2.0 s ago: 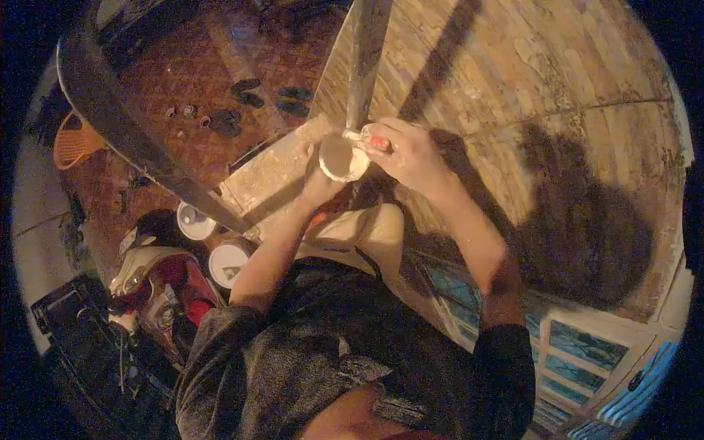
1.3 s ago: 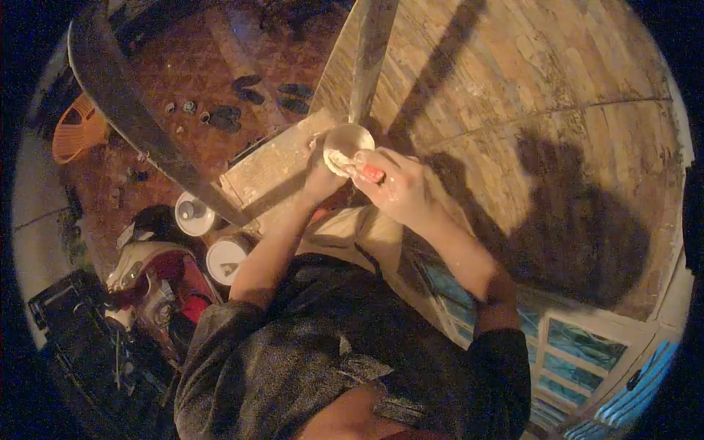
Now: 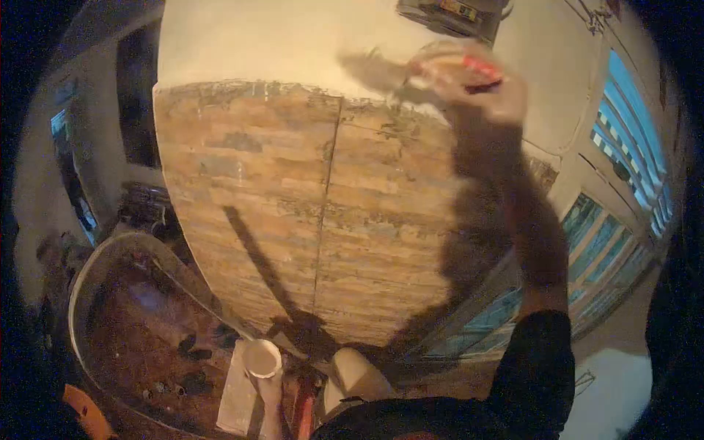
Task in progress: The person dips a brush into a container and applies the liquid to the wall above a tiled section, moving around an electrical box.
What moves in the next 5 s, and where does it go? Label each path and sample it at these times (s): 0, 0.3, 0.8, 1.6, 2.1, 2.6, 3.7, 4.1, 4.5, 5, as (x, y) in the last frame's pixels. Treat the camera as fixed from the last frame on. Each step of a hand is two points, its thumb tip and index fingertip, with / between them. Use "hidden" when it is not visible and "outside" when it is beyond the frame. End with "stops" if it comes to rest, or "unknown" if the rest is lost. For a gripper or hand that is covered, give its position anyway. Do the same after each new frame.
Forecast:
paintbrush with red-tipped handle: (445, 68) (439, 63) (472, 72) (458, 63) (477, 52) (479, 61) (448, 78) (444, 79) (435, 107) (443, 107)
right hand: (424, 67)/(422, 58) (451, 82)/(443, 68) (467, 79)/(472, 73) (459, 86)/(453, 69) (478, 63)/(482, 50) (482, 78)/(481, 65) (461, 130)/(448, 110) (455, 118)/(441, 105) (451, 145)/(442, 132) (453, 127)/(455, 111)

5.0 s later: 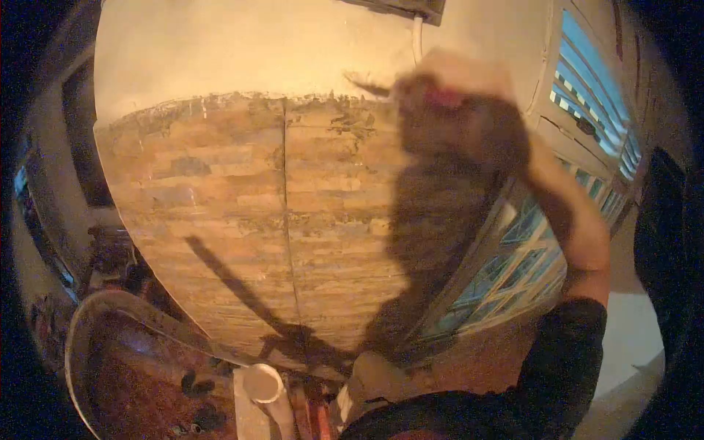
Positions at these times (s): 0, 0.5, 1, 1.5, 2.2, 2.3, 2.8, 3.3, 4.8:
paintbrush with red-tipped handle: (398, 90) (384, 85) (379, 49) (425, 53) (354, 96) (380, 33) (343, 96) (348, 35) (416, 51)
right hand: (413, 110)/(413, 92) (408, 121)/(398, 111) (401, 89)/(395, 75) (438, 75)/(423, 54) (361, 115)/(359, 105) (365, 46)/(370, 39) (348, 145)/(349, 133) (342, 11)/(356, 5) (428, 40)/(433, 31)

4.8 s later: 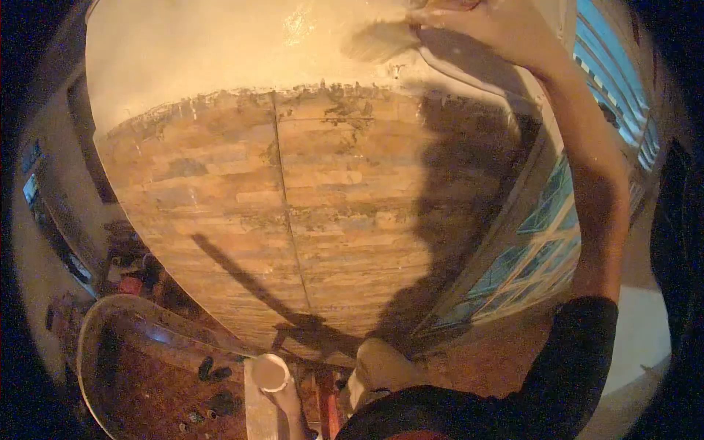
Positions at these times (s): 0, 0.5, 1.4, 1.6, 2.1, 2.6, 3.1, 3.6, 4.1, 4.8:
paintbrush with red-tipped handle: (405, 30) (395, 87) (410, 36) (399, 86) (395, 34) (391, 85) (385, 51) (405, 35) (391, 98) (353, 71)
right hand: (417, 15)/(424, 4) (427, 131)/(434, 126) (426, 97)/(405, 93) (415, 147)/(391, 130) (394, 107)/(383, 97) (393, 149)/(378, 137) (380, 123)/(369, 117) (411, 95)/(392, 83) (411, 165)/(388, 159) (362, 146)/(338, 127)

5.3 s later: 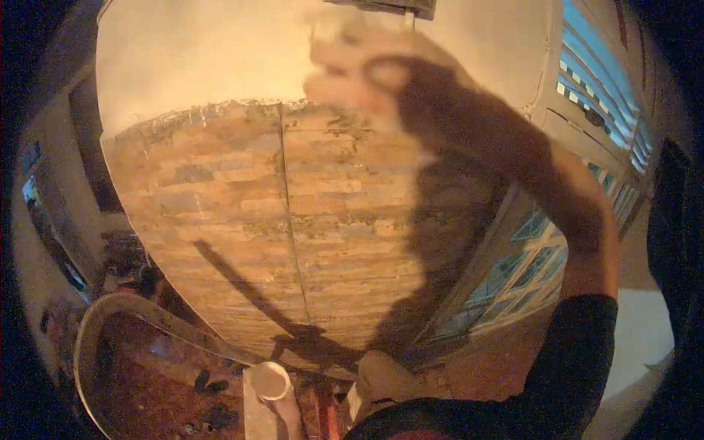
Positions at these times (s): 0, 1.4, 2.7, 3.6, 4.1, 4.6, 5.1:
paintbrush with red-tipped handle: (333, 31) (288, 269) (273, 363) (266, 380) (263, 380) (268, 373) (266, 383)
right hand: (335, 113)/(336, 105) (324, 315)/(335, 306) (272, 360)/(278, 354) (261, 381)/(264, 373) (257, 380)/(261, 373) (266, 373)/(269, 364) (265, 386)/(257, 379)

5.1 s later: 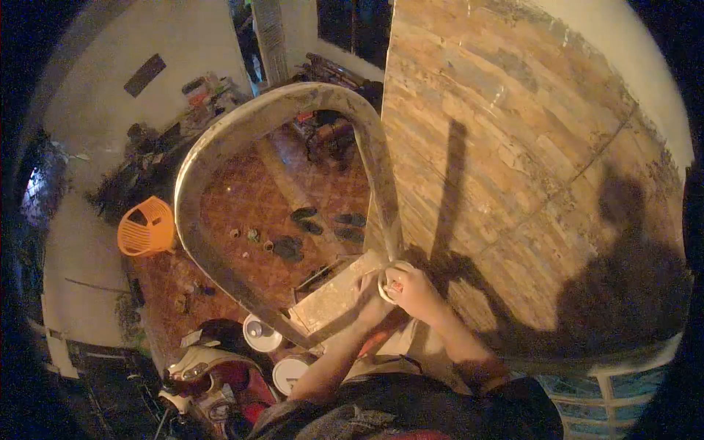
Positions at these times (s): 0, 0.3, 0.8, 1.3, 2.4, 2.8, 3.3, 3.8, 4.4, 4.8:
paintbrush with red-tipped handle: (393, 286) (402, 281) (405, 278) (405, 284) (397, 274) (399, 276) (404, 283) (419, 284) (409, 281) (407, 278)
right hand: (389, 287)/(390, 276) (396, 280)/(406, 275) (404, 276)/(410, 273) (408, 285)/(411, 277) (403, 282)/(398, 273) (406, 285)/(402, 276) (405, 289)/(405, 279) (414, 287)/(421, 282) (402, 283)/(407, 276) (401, 275)/(409, 271)

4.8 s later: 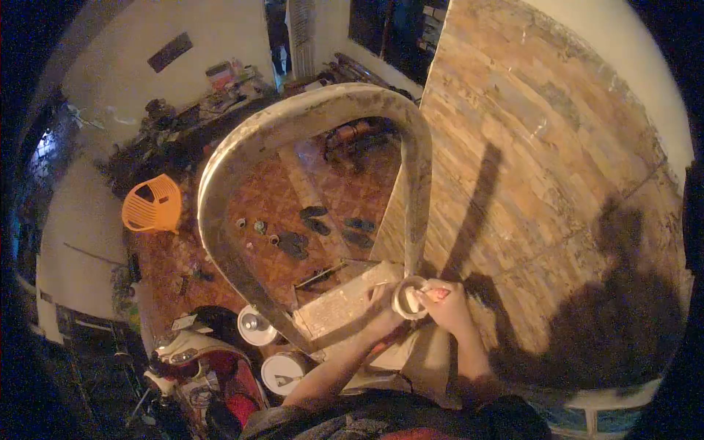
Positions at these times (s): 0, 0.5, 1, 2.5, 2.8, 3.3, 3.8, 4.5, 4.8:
paintbrush with red-tipped handle: (424, 296) (424, 295) (418, 298) (425, 293) (428, 290) (418, 295) (429, 294) (441, 296) (447, 294)
right hand: (418, 293)/(426, 289) (419, 289)/(428, 286) (411, 296)/(422, 294) (420, 293)/(425, 293) (424, 292)/(429, 289) (414, 300)/(416, 292) (423, 293)/(430, 293) (447, 288)/(449, 292) (451, 284)/(453, 293)

